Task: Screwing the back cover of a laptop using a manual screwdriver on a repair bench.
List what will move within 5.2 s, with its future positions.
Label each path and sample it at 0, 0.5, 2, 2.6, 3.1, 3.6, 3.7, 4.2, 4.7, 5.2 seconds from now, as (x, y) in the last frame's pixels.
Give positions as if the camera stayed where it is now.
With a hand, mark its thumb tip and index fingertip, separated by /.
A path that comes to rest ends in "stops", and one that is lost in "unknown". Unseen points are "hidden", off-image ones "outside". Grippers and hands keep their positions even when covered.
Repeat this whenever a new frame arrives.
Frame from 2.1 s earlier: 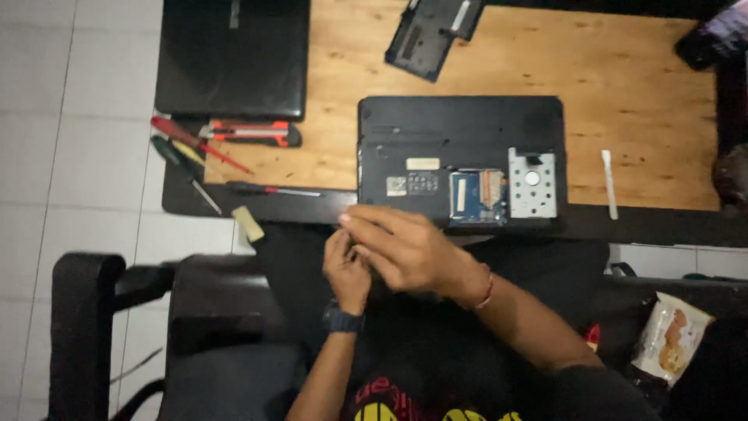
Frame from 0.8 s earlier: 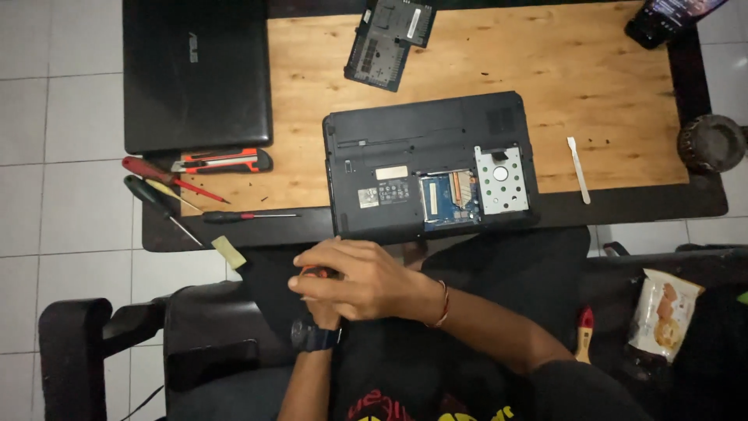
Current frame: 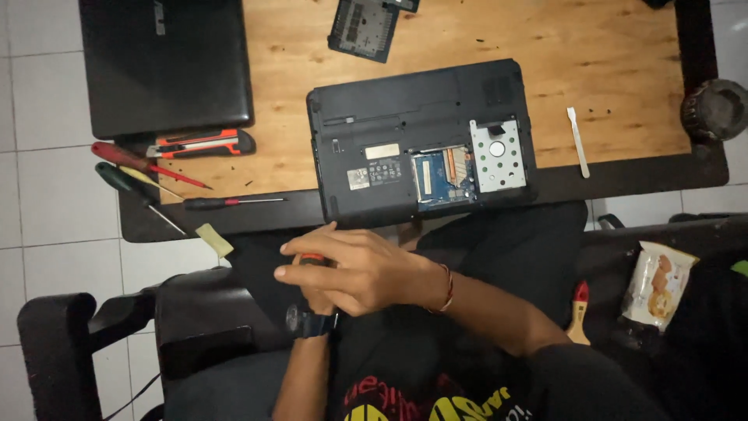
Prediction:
orange and black screwdriver: (311, 260) (316, 258) (321, 266) (320, 260) (317, 268) (317, 263) (316, 259) (441, 238) (485, 266) (553, 246)
left hand: (322, 248)/(316, 236) (327, 256)/(321, 243) (318, 265)/(313, 248) (308, 273)/(302, 255) (300, 279)/(293, 259) (314, 250)/(307, 226) (313, 250)/(305, 227) (389, 202)/(384, 187) (490, 109)/(487, 109) (413, 240)/(414, 235)
right hand: (312, 277)/(279, 274) (309, 288)/(285, 274) (309, 295)/(288, 277) (311, 297)/(292, 278) (306, 295)/(286, 279) (302, 292)/(284, 271) (305, 289)/(284, 274) (426, 259)/(429, 206) (479, 278)/(480, 238) (579, 251)/(654, 239)

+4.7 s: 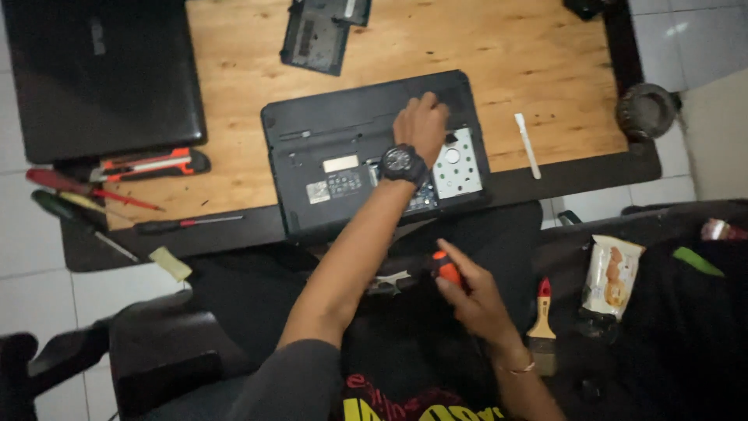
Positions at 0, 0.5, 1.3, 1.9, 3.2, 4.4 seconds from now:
orange and black screwdriver: (445, 268) (506, 244) (453, 269) (367, 191) (208, 110) (235, 88)
left hand: (443, 115)/(440, 116) (376, 248)/(377, 242) (370, 248)/(377, 250) (309, 181)/(315, 175) (279, 179)/(267, 160) (274, 149)/(264, 136)
right hand: (440, 280)/(440, 240) (529, 246)/(594, 231) (467, 285)/(527, 265) (374, 197)/(431, 178) (217, 120)/(160, 78) (233, 83)/(208, 32)

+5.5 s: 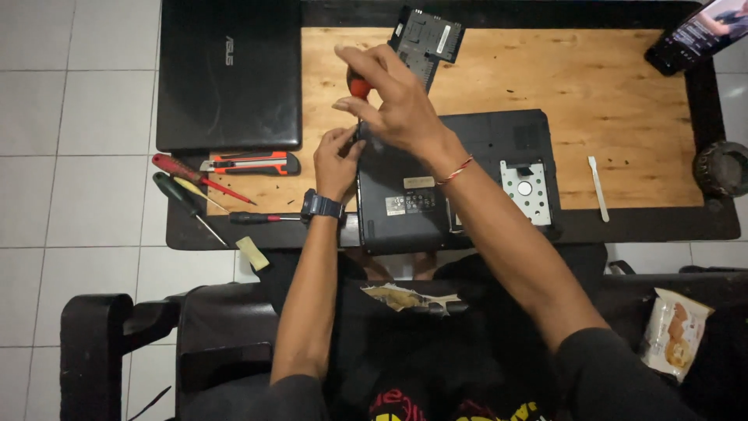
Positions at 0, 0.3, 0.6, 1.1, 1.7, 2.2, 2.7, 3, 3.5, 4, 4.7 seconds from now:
orange and black screwdriver: (360, 91) (355, 91) (342, 64) (355, 74) (353, 72) (350, 76) (359, 92) (356, 81) (350, 73) (338, 76) (354, 99)
left hand: (362, 142)/(357, 127) (363, 129)/(358, 127) (349, 126)/(352, 128) (357, 124)/(356, 118) (359, 125)/(359, 129) (359, 118)/(361, 119) (360, 121)/(365, 121) (342, 141)/(349, 119) (381, 179)/(353, 184) (381, 182)/(356, 181) (395, 199)/(381, 183)
right hand: (341, 94)/(341, 46) (339, 80)/(335, 43) (336, 73)/(337, 35) (353, 81)/(337, 36) (342, 83)/(338, 38) (349, 86)/(338, 43) (339, 84)/(335, 49) (338, 85)/(327, 44) (339, 79)/(334, 42) (328, 81)/(319, 48) (335, 80)/(328, 49)

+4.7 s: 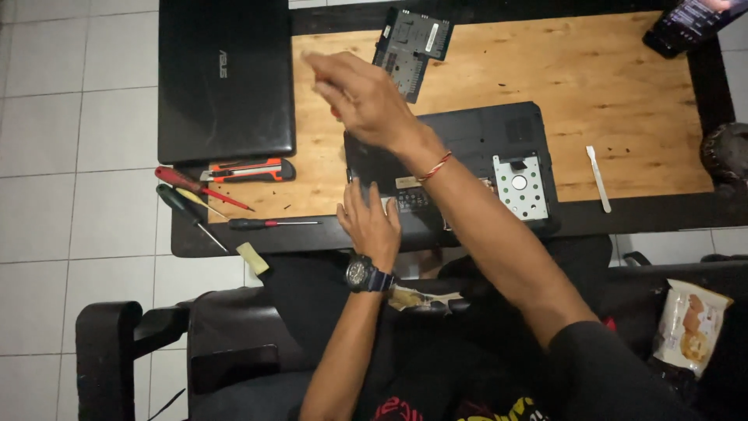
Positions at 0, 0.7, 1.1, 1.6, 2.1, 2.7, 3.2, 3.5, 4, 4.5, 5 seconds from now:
orange and black screwdriver: (334, 105) (339, 106) (326, 87) (336, 109) (431, 126) (549, 281) (549, 287) (591, 282) (539, 282) (517, 285) (481, 288)
tiny black screw: hidden hidden hidden hidden hidden hidden hidden hidden (448, 278) (450, 255) hidden
left hand: (389, 200)/(374, 185) (389, 200)/(377, 187) (390, 200)/(377, 187) (390, 202)/(377, 187) (380, 206)/(373, 193) (499, 172)/(499, 153) (525, 141)/(519, 141) (474, 261)/(473, 251) (441, 275)/(443, 273) (442, 249)/(447, 252) (439, 243)/(444, 243)
right hand: (315, 89)/(305, 59) (314, 92)/(305, 61) (317, 91)/(307, 59) (320, 90)/(307, 62) (418, 127)/(467, 86) (576, 273)/(608, 263) (581, 278)/(611, 271) (631, 285)/(665, 279) (568, 286)/(619, 276) (522, 301)/(562, 286) (480, 321)/(480, 300)

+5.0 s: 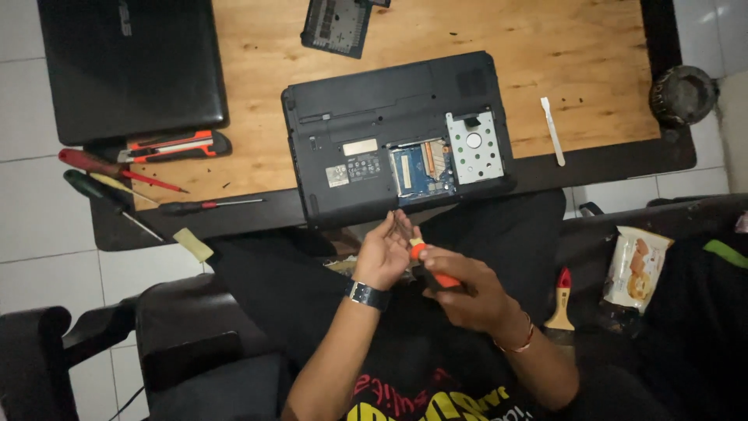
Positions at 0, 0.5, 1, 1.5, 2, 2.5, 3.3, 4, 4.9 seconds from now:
orange and black screwdriver: (428, 260) (418, 266) (428, 224) (429, 223) (418, 207) (395, 209) (405, 210) (398, 214) (392, 217)
right hand: (428, 294)/(427, 273) (413, 305)/(403, 281) (428, 248)/(439, 226) (432, 246)/(446, 222) (386, 233)/(382, 206) (387, 217)/(383, 189) (392, 233)/(382, 209) (391, 230)/(387, 200) (402, 230)/(393, 203)

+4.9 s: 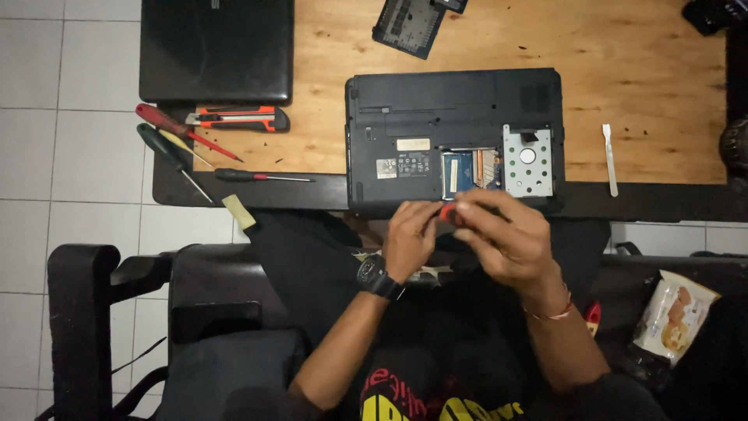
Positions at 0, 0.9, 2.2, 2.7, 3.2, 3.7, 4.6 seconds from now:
orange and black screwdriver: (451, 215) (453, 212) (733, 181) (556, 233) (549, 238) (543, 242) (680, 132)
tiny black screw: hidden hidden (661, 132) (459, 200) (452, 205) (454, 204) hidden
left hand: (435, 218)/(444, 205) (420, 219)/(431, 201) (412, 218)/(407, 202) (461, 214)/(455, 193) (443, 206)/(448, 203) (444, 205)/(450, 204) (520, 198)/(509, 168)
right hand: (458, 229)/(456, 201) (458, 230)/(454, 208) outside (599, 243)/(647, 249) (574, 251)/(639, 247) (563, 266)/(647, 260) (684, 125)/outside

